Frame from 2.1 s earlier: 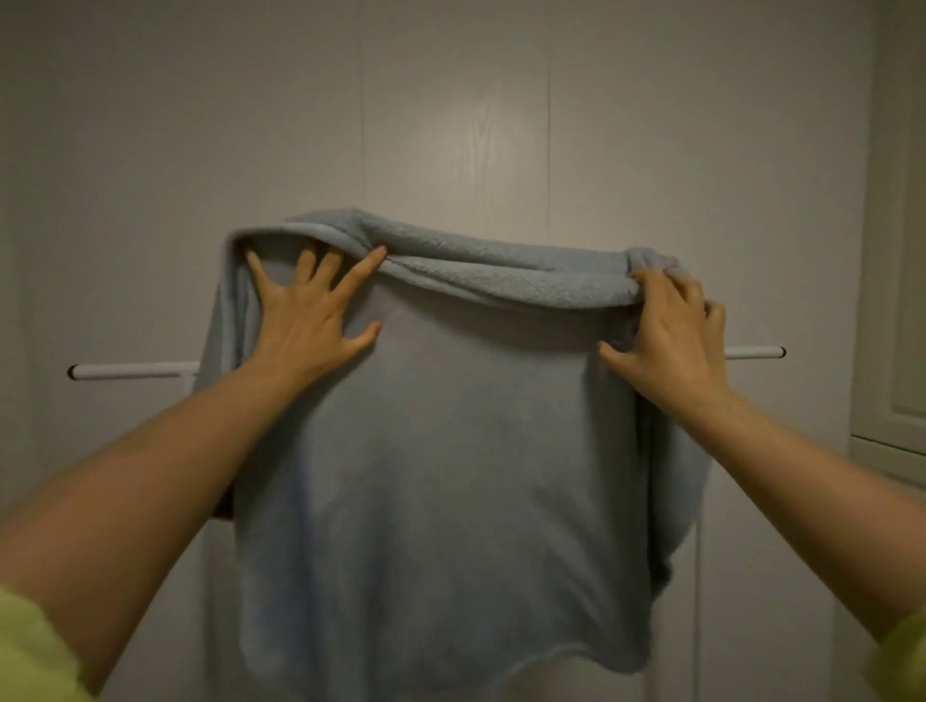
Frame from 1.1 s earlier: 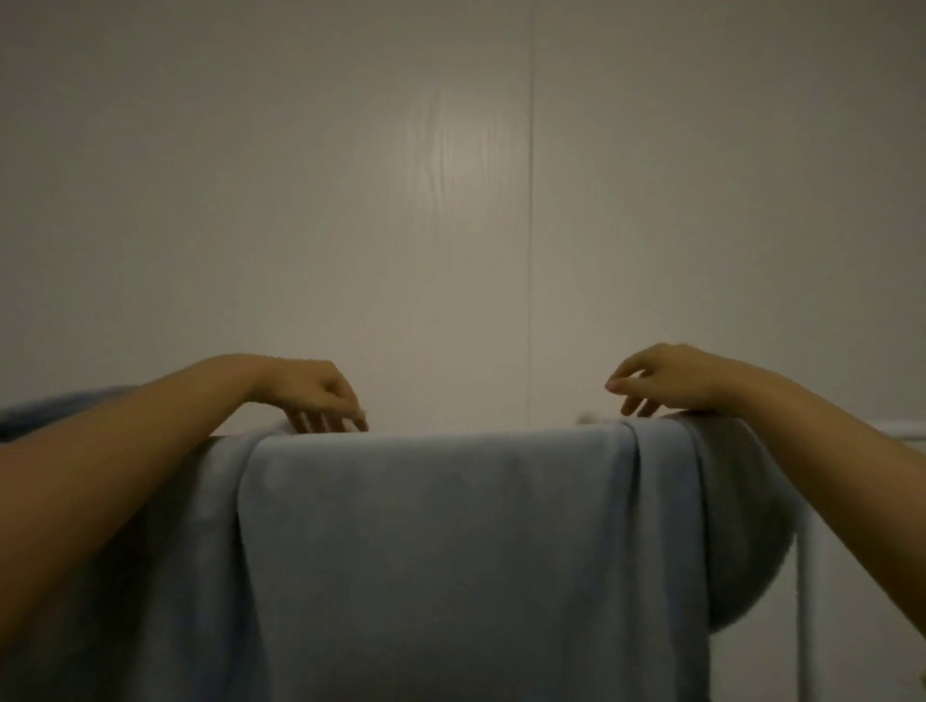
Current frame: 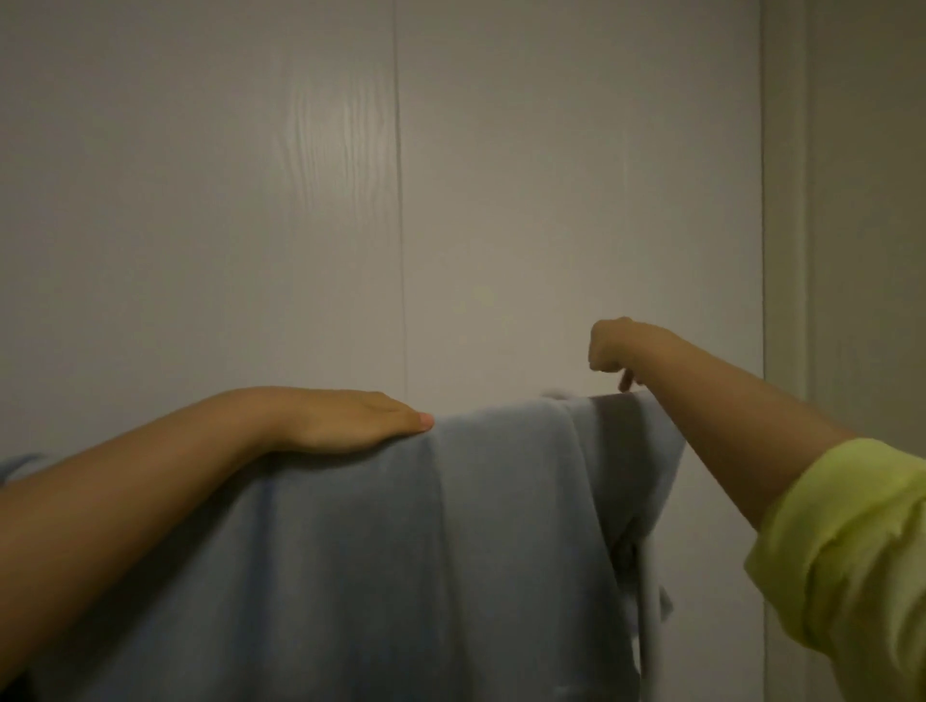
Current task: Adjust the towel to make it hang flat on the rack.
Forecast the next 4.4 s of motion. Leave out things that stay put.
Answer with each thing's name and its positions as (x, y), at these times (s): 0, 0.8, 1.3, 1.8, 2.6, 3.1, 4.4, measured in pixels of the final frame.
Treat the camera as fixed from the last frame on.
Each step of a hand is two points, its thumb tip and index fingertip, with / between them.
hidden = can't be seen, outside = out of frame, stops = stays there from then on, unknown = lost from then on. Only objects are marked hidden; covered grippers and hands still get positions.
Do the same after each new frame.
light blue towel: (391, 557) (184, 652) outside outside outside outside (372, 626)
left hand: (433, 415)/(439, 426) outside outside outside outside (228, 439)/(238, 431) (459, 388)/(428, 404)
right hand: (602, 359)/(603, 361) outside outside outside outside/(123, 441) (360, 409)/(368, 395) (609, 366)/(606, 354)

